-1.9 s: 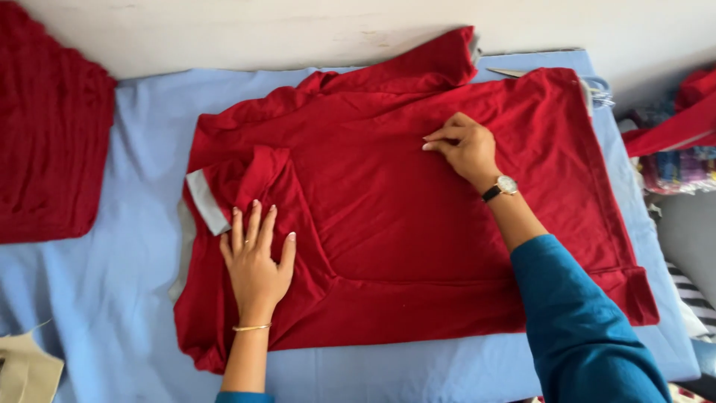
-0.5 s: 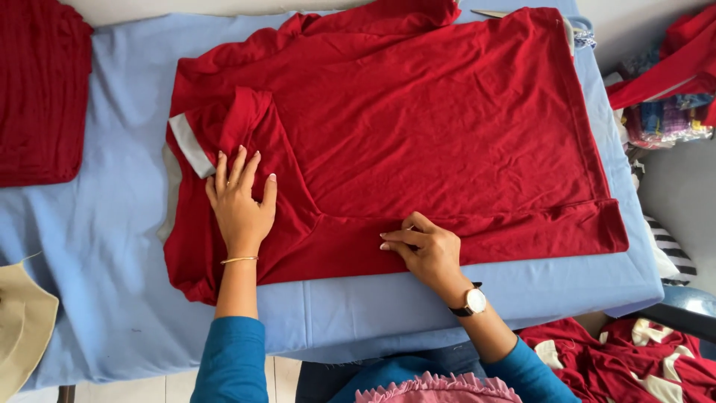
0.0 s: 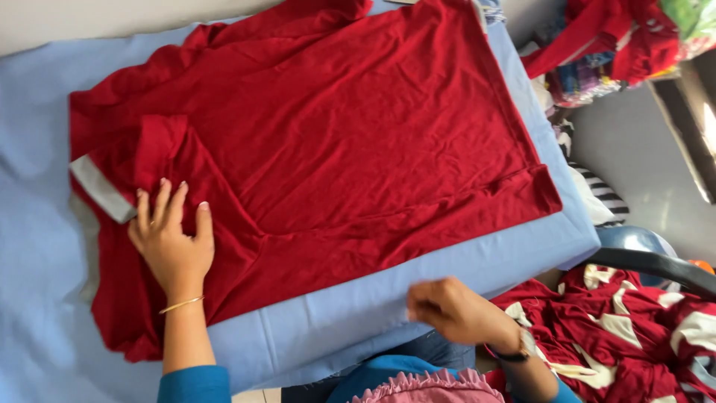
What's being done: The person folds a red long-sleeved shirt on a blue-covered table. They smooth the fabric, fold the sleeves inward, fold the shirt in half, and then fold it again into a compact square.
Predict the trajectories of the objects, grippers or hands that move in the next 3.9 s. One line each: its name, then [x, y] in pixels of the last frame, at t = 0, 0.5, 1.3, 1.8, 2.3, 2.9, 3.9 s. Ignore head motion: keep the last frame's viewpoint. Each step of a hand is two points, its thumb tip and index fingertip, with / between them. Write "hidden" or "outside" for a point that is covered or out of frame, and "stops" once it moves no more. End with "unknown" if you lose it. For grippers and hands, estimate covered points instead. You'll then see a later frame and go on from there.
red long-sleeved shirt with grey trim: [313, 162] [317, 156] [313, 116] [320, 108] [323, 119] [324, 121] [324, 124]
left hand: [202, 207]/[185, 187] [162, 211]/[119, 215] [172, 167]/[161, 153] [220, 169]/[163, 133] [228, 150]/[157, 108] [231, 150]/[162, 111] [218, 143]/[169, 111]
right hand: [404, 314]/[422, 319] [508, 198]/[519, 167] [473, 112]/[477, 103] [202, 142]/[197, 128] [207, 126]/[196, 110] [229, 78]/[229, 93] unknown

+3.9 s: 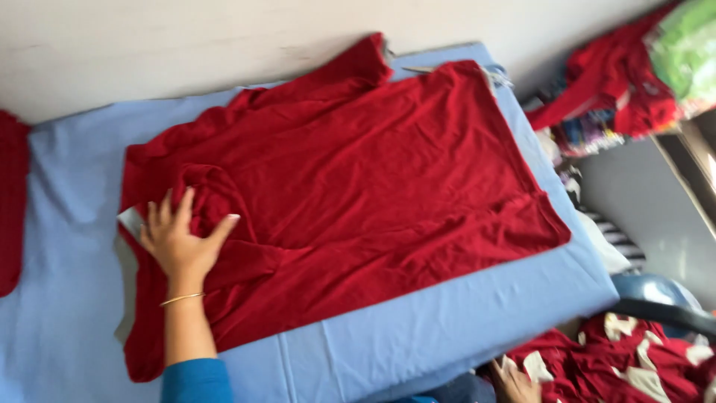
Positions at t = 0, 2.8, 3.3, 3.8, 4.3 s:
red long-sleeved shirt with grey trim: [330, 201] [347, 192] [349, 189] [348, 191] [338, 194]
left hand: [230, 221]/[188, 191] [132, 359]/[124, 358] [136, 358]/[133, 370] [106, 392]/[116, 379] [111, 381]/[118, 370]

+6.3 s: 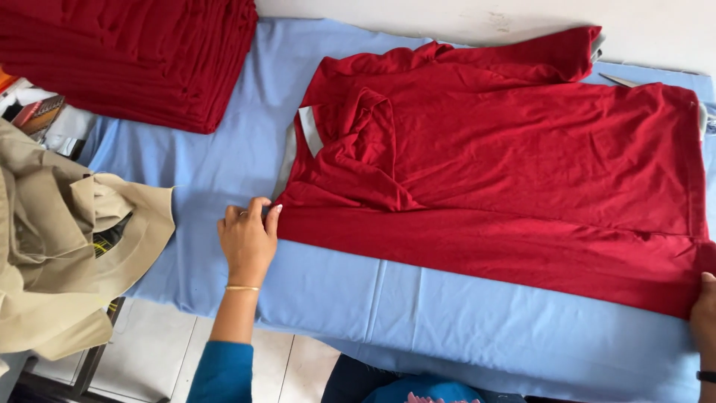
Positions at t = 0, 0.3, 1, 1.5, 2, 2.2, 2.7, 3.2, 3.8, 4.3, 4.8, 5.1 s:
red long-sleeved shirt with grey trim: [492, 174] [475, 175] [461, 172] [478, 179] [477, 169] [477, 174] [454, 164] [475, 172] [467, 165] [475, 177] [480, 174] [472, 175]
left hand: [278, 208]/[267, 207] [270, 207]/[260, 200] [248, 205]/[233, 197] [333, 229]/[302, 191] [318, 230]/[287, 199] [314, 228]/[284, 199] [310, 229]/[269, 199] [313, 220]/[266, 191] [312, 220]/[263, 188] [291, 205]/[284, 196] [289, 214]/[282, 222] [283, 220]/[290, 201]
right hand: [713, 266]/[695, 280] [693, 268]/[711, 287] [708, 279]/outside [630, 274]/[684, 255] [392, 163]/[397, 147] [292, 142]/[317, 102] outside outside [578, 209]/[604, 235] [592, 213]/[612, 212] [711, 174]/outside [618, 246]/[630, 253]

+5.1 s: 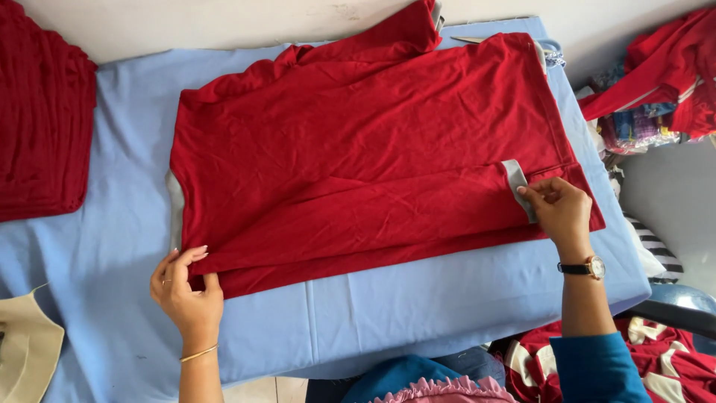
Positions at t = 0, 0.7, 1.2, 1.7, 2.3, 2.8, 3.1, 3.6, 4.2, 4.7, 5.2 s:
red long-sleeved shirt with grey trim: [375, 168] [374, 164] [373, 162] [370, 161] [371, 168] [367, 171] [363, 174] [377, 166] [392, 168] [384, 167] [393, 172]
left hand: [201, 275]/[200, 253] [206, 268]/[202, 266] [200, 295]/[215, 282] [200, 291]/[215, 279] [326, 224]/[310, 189] [368, 233]/[354, 197] [273, 243]/[251, 216] [163, 272]/[182, 300] [210, 284]/[195, 274] [198, 273]/[191, 263] [163, 280]/[164, 287]
right hand: [520, 190]/[531, 192] [511, 178]/[516, 180] [515, 216]/[524, 207] [520, 223]/[520, 208] [503, 213]/[514, 193] [411, 226]/[429, 180] [501, 195]/[527, 165] unknown

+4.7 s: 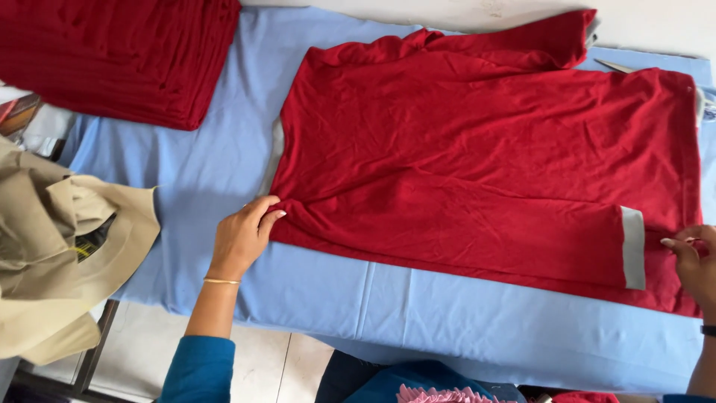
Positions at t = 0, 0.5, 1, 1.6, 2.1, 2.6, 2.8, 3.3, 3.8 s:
red long-sleeved shirt with grey trim: [481, 168] [475, 178] [479, 169] [474, 163] [475, 167] [480, 164] [479, 168] [460, 165] [455, 191]
left hand: [279, 212]/[275, 201] [248, 208]/[245, 216] [267, 230]/[261, 220] [255, 220]/[249, 218] [309, 215]/[297, 201] [299, 218]/[299, 195] [316, 210]/[289, 177] [280, 175]/[252, 190] [238, 192]/[216, 220]
right hand: [666, 233]/[679, 242] [666, 239]/[685, 239] [685, 238]/[703, 245] [712, 259]/outside [617, 212]/[648, 226] [637, 210]/[678, 212] [605, 219]/[663, 200] [672, 225]/[700, 257] outside

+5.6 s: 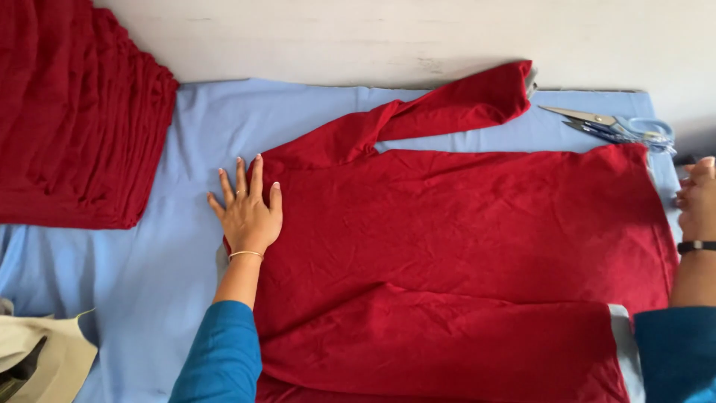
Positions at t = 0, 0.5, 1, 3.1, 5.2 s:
red long-sleeved shirt with grey trim: [447, 269] [450, 275] [453, 272] [450, 298] [457, 281]
left hand: [275, 186]/[258, 158] [276, 189]/[258, 162] [278, 189]/[258, 158] [401, 148]/[370, 133] [258, 224]/[262, 215]

